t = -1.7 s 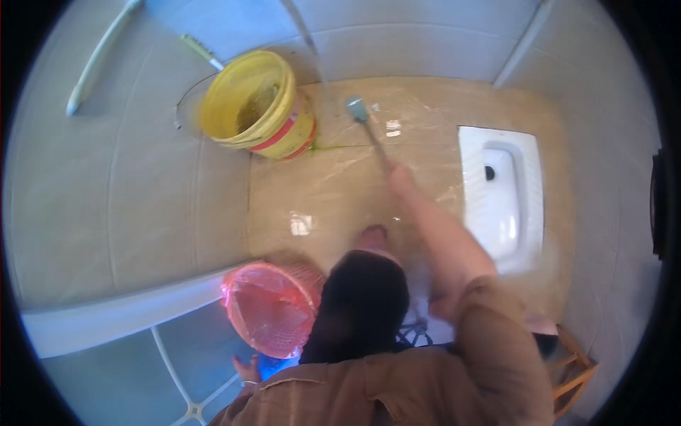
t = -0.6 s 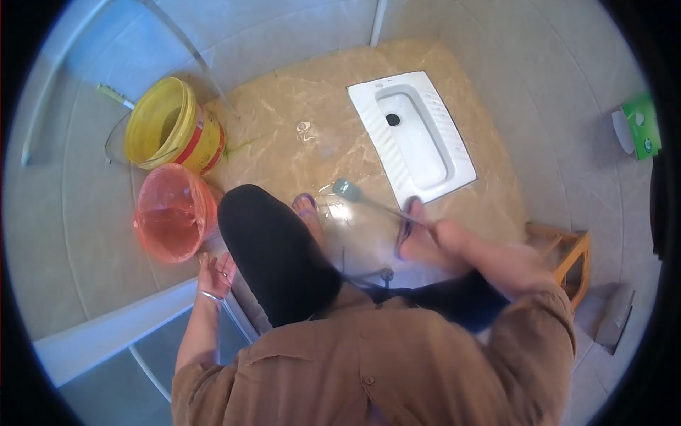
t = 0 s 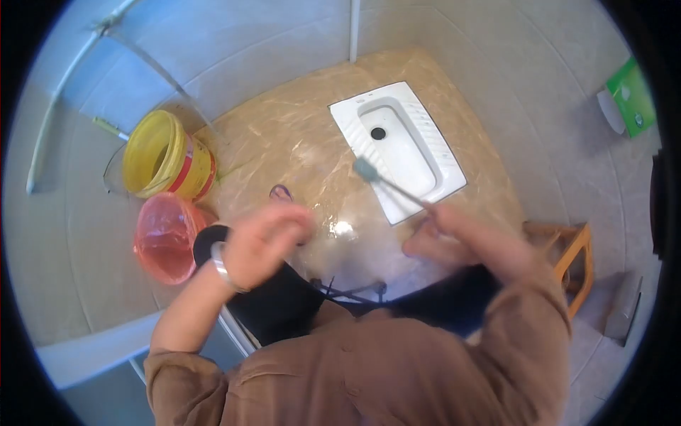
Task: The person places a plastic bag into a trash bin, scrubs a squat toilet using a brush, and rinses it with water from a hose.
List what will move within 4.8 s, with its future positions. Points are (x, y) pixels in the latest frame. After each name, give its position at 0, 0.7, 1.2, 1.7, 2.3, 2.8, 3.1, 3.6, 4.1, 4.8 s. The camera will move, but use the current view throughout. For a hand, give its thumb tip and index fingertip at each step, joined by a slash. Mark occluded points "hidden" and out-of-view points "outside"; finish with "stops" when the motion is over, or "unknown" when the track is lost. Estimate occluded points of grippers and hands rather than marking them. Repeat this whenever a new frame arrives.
teal long-handled toilet brush: (394, 189) (408, 91) (363, 108) (379, 144) (393, 83) (364, 92) (460, 155) (432, 107) (413, 91) (369, 136)
left hand: (290, 235)/(303, 222) (346, 231)/(360, 211) (371, 225)/(387, 208) (389, 257)/(415, 245) (354, 209)/(371, 193) (357, 216)/(373, 196) (366, 225)/(389, 208) (385, 222)/(404, 209) (382, 199)/(398, 188) (377, 215)/(401, 199)
right hand: (435, 213)/(425, 202) (425, 122)/(419, 111) (403, 138)/(394, 128) (429, 171)/(417, 160) (401, 110)/(401, 101) (389, 123)/(383, 113) (491, 186)/(484, 177) (459, 139)/(454, 128) (442, 119)/(435, 109) (422, 162)/(409, 150)

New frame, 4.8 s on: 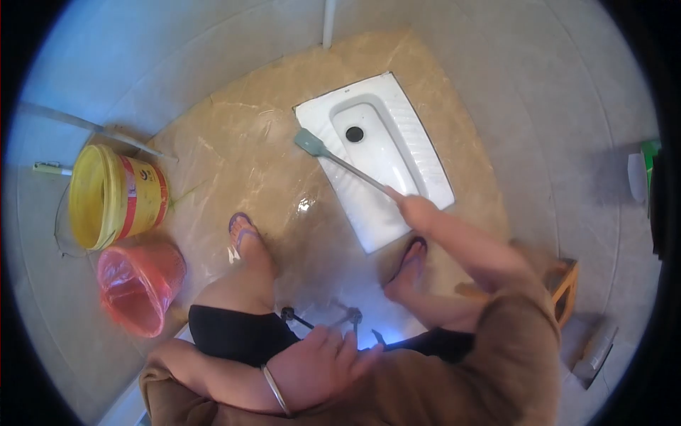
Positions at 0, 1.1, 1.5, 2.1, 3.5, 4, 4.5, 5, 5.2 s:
teal long-handled toilet brush: (344, 165) (411, 280) (386, 265) (368, 277) (419, 284) (456, 258) (461, 249) (470, 230) (470, 233)
left hand: (348, 367)/(378, 346) (341, 389)/(340, 383) (340, 384)/(340, 374) (349, 385)/(344, 379) (345, 395)/(342, 388) (345, 387)/(346, 377) (352, 379)/(354, 368) (360, 376)/(369, 363) (360, 368)/(370, 354)
right hand: (410, 206)/(394, 187) (456, 314)/(450, 305) (422, 317)/(419, 307) (398, 310)/(398, 302) (453, 329)/(450, 303) (477, 300)/(473, 281) (489, 285)/(483, 274) (494, 272)/(491, 258) (493, 269)/(488, 257)

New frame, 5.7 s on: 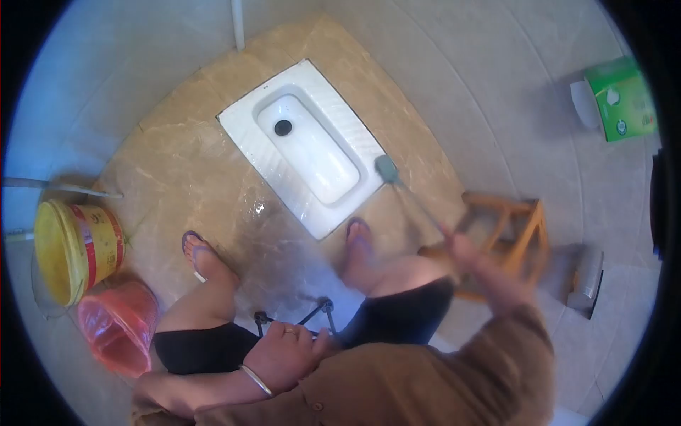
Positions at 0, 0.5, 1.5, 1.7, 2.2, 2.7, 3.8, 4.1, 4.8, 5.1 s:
teal long-handled toilet brush: (414, 199) (390, 182) (375, 122) (352, 115) (324, 92) (339, 74) (245, 132) (283, 104) (281, 131) (299, 111)
left hand: (307, 351)/(321, 331) (312, 357)/(326, 331) (307, 343)/(319, 321) (304, 343)/(314, 321) (298, 337)/(308, 315) (294, 330)/(306, 307) (294, 342)/(305, 316) (294, 344)/(304, 320) (296, 338)/(308, 316) (292, 329)/(306, 305)
right hand: (444, 236)/(439, 223) (412, 232)/(409, 217) (400, 169)/(395, 155) (394, 154)/(389, 141) (370, 122)/(365, 112) (360, 103)/(354, 91) (305, 155)/(289, 140) (323, 140)/(309, 126) (303, 146)/(299, 152) (310, 129)/(308, 134)

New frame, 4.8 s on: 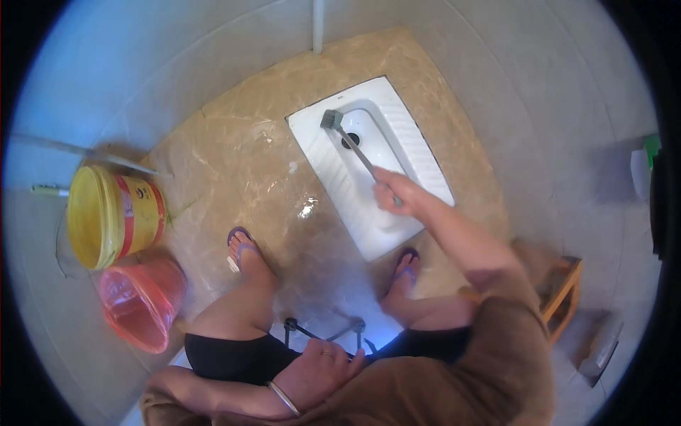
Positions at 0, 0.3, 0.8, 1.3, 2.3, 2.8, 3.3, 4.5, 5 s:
teal long-handled toilet brush: (356, 151) (377, 133) (402, 164) (381, 172) (392, 210) (411, 211) (390, 164) (389, 198) (407, 239)
left hand: (339, 368)/(356, 349) (337, 359)/(356, 340) (328, 350)/(344, 328) (328, 356)/(345, 332) (339, 377)/(363, 358) (337, 371)/(358, 353) (330, 368)/(347, 349) (342, 381)/(364, 363) (333, 381)/(349, 360)
right hand: (377, 172)/(372, 177) (385, 153)/(382, 159) (444, 199)/(432, 180) (426, 208)/(414, 191) (437, 247)/(424, 230) (420, 261)/(419, 265) (410, 206)/(409, 200) (427, 232)/(423, 226) (450, 263)/(445, 259)

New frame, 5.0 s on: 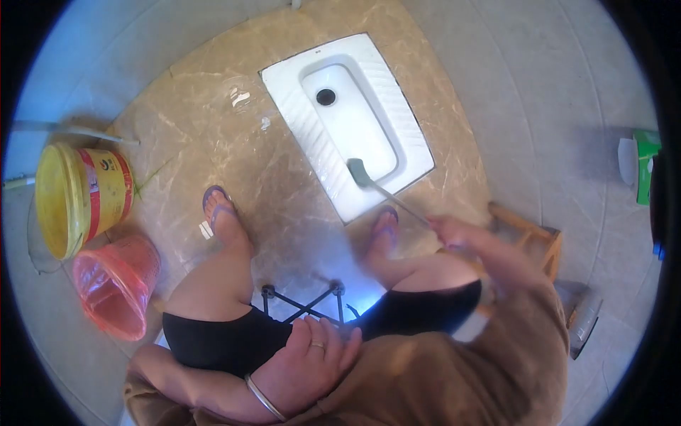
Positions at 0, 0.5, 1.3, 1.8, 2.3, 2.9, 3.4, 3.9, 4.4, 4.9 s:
teal long-handled toilet brush: (389, 197) (381, 216) (346, 176) hidden hidden hidden (437, 173) (403, 80) (442, 184) (385, 60)
left hand: (333, 357)/(348, 331) (326, 360)/(350, 338) (332, 351)/(349, 329) (337, 342)/(345, 330) (313, 321)/(316, 307) (312, 321)/(314, 309) (368, 352)/(385, 336) (371, 339)/(394, 318) (353, 353)/(376, 331) (363, 341)/(369, 314)
right hand: (435, 223)/(429, 219) (439, 252)/(428, 250) (405, 221)/(400, 209) unknown

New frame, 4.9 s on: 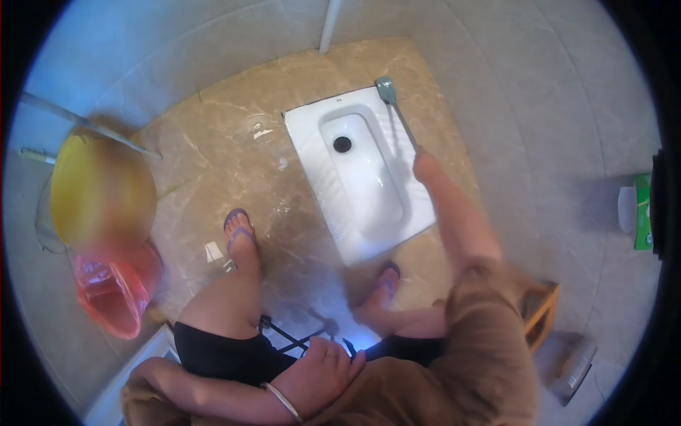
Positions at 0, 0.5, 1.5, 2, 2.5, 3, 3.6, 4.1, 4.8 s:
teal long-handled toilet brush: (400, 115) (386, 113) (339, 193) (384, 240) (398, 213) (394, 196) (409, 216) (353, 157) (376, 145)
left hand: (346, 374)/(354, 351) (338, 376)/(357, 356) (335, 388)/(356, 367) (337, 388)/(354, 369) (337, 384)/(354, 363) (330, 388)/(348, 367) (341, 364)/(363, 342) (338, 362)/(359, 339) (341, 357)/(357, 325)
right hand: (419, 157)/(420, 150) (401, 156)/(400, 150) (398, 233)/(392, 220) (414, 287)/(413, 276) (425, 258)/(427, 246) (403, 234)/(402, 236) (426, 257)/(426, 240) (393, 199)/(386, 177) (405, 168)/(401, 166)

